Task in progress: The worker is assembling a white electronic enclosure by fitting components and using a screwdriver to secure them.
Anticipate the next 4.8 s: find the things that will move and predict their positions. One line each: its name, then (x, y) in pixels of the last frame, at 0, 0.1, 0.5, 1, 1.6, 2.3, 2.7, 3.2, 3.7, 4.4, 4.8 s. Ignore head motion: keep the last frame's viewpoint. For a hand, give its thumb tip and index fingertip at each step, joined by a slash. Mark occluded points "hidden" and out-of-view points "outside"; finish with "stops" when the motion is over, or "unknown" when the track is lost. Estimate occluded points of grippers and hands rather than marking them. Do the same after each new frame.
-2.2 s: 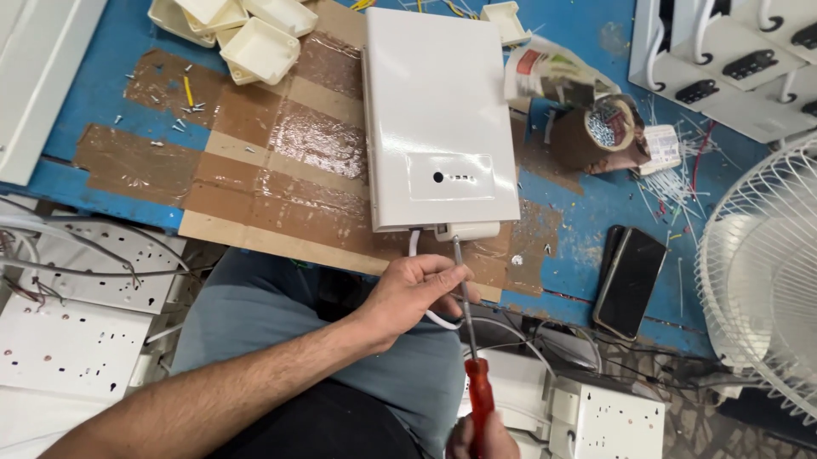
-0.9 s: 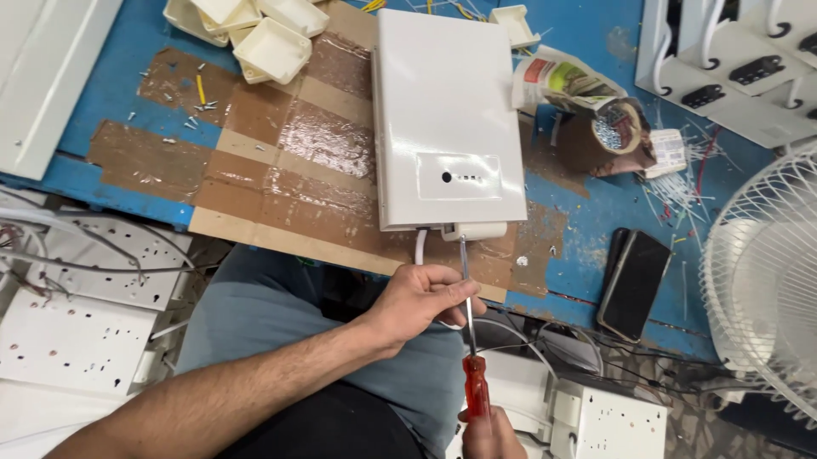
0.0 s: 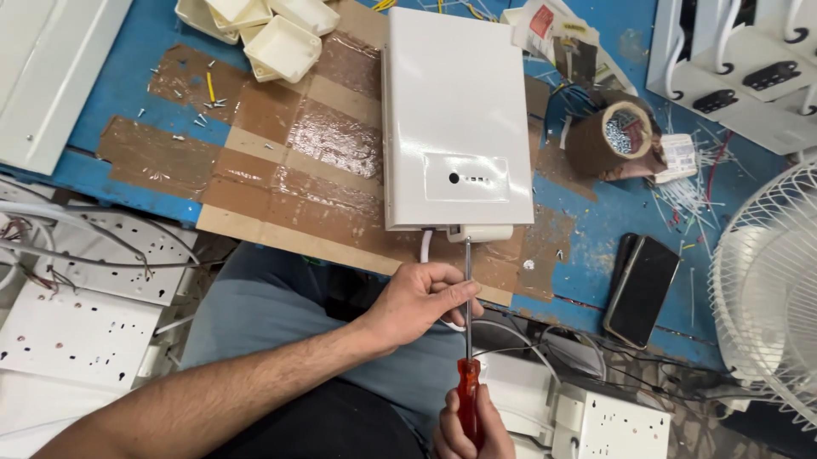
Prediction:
left hand: (470, 288)/(472, 301) (470, 287)/(472, 299) (471, 280)/(472, 297) (482, 271)/(466, 264) (483, 47)/(447, 38) (482, 42)/(447, 29) (476, 48)/(443, 37) (476, 43)/(445, 34) stops
right hand: (484, 390)/(453, 400) (484, 385)/(446, 390) (493, 383)/(456, 380) (481, 390)/(457, 379) (493, 381)/(470, 376) (497, 376)/(466, 373) (492, 377)/(483, 373) (481, 376)/(470, 371) (482, 381)/(482, 374) (491, 369)/(465, 377) (494, 381)/(481, 368)

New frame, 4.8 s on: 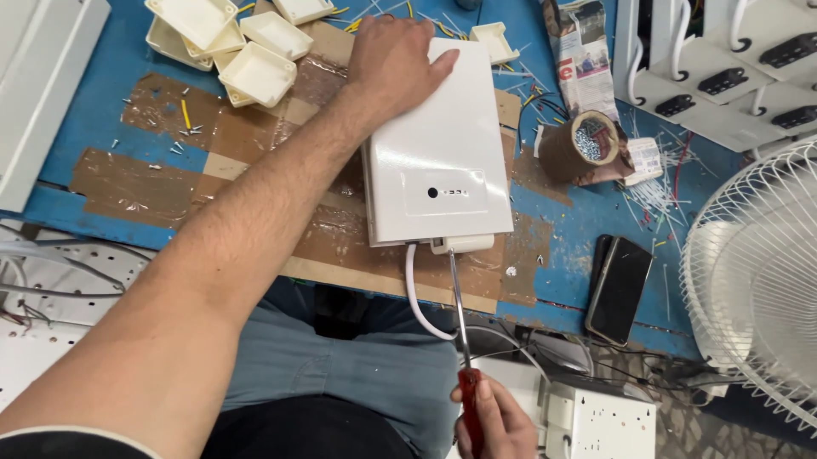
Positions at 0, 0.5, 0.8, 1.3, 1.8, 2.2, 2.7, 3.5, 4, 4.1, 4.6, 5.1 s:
left hand: (456, 58)/(424, 49) (434, 154)/(418, 142) (462, 300)/(455, 307) (464, 287)/(440, 245) (459, 281)/(446, 244) (465, 277)/(450, 249) (467, 274)/(452, 242) (460, 270)/(446, 245) stops
right hand: (489, 388)/(475, 376) (478, 376)/(476, 361) (469, 379)/(481, 355) (490, 400)/(450, 396) (467, 399)/(478, 376) (504, 404)/(478, 392) (469, 400)/(498, 371) (466, 399)/(488, 369) (491, 402)/(454, 387) (480, 400)/(474, 378) (480, 397)/(475, 375) (480, 395)/(486, 372)

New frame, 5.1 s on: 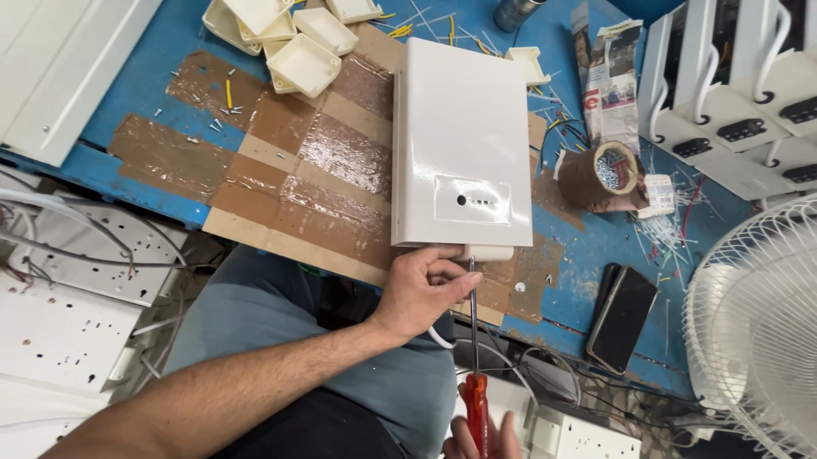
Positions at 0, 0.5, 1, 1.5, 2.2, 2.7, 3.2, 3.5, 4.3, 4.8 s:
right hand: (478, 407)/(484, 384) (471, 403)/(489, 383) (484, 412)/(477, 395) (480, 417)/(483, 394) (511, 410)/(467, 382) (497, 414)/(479, 380) (481, 405)/(501, 390) (507, 401)/(472, 381) (500, 412)/(477, 384) (503, 415)/(482, 382)

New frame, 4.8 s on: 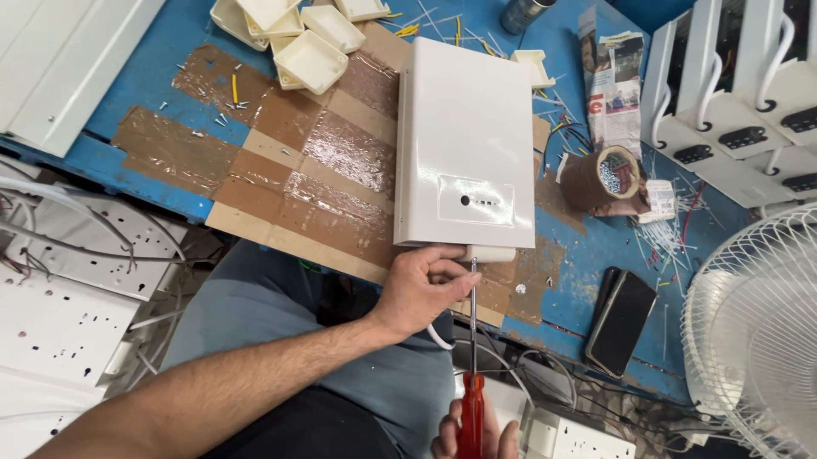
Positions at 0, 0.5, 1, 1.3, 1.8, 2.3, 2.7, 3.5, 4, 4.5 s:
right hand: (502, 417)/(482, 383) (469, 408)/(486, 385) (473, 409)/(490, 383) (480, 397)/(469, 384) (470, 398)/(493, 385) (463, 400)/(481, 398) (475, 400)/(474, 374) (475, 393)/(489, 376) (476, 395)/(494, 377) (493, 401)/(488, 383)

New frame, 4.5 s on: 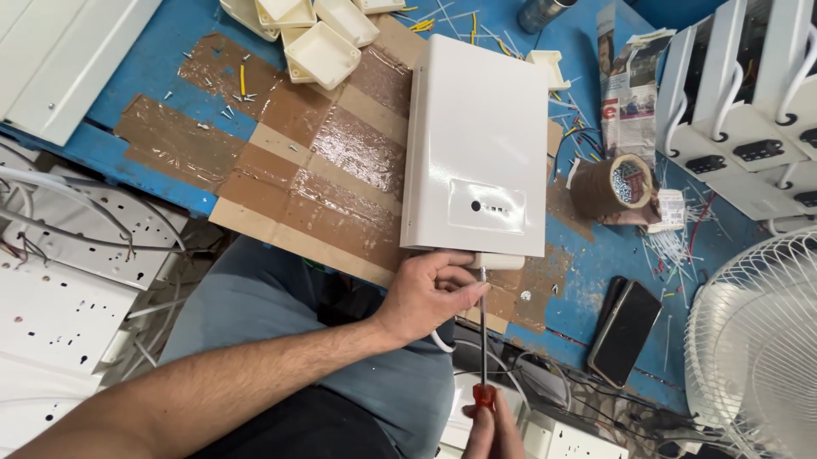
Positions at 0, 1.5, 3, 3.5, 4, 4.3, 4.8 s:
red-handled screwdriver: (484, 374) (479, 368) hidden hidden (465, 381) (487, 391) (545, 415)
left hand: (479, 289)/(473, 261) (473, 284)/(469, 258) (397, 215)/(414, 221) (327, 172)/(344, 173) (267, 159)/(286, 158) (429, 295)/(434, 305) (555, 360)/(568, 346)

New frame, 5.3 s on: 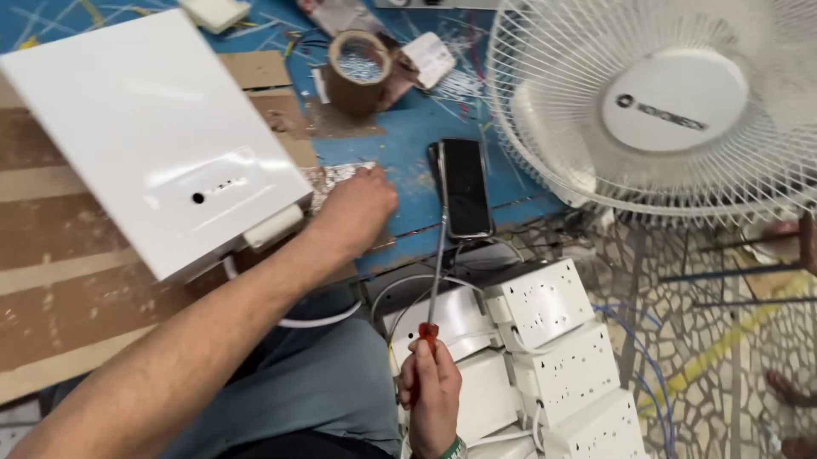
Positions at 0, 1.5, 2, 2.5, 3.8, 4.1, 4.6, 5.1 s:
red-handled screwdriver: (430, 319) (334, 373) (337, 373) (331, 374) (366, 348) (359, 344) (347, 342) (339, 342)
small silver screw: hidden (159, 321) (155, 323) (154, 323) (299, 249) (292, 249) (282, 250) (268, 248)
left hand: (376, 211)/(376, 208) (150, 320)/(172, 318) (148, 324)/(171, 317) (144, 322)/(167, 316) (244, 296)/(234, 264) (242, 296)/(232, 267) (248, 297)/(235, 267) (263, 298)/(291, 298)
right hand: (430, 344)/(414, 348) (343, 403)/(347, 384) (347, 401)/(351, 386) (341, 402)/(344, 383) (378, 369)/(368, 376) (372, 362)/(360, 369) (361, 356)/(348, 368) (363, 349)/(337, 381)

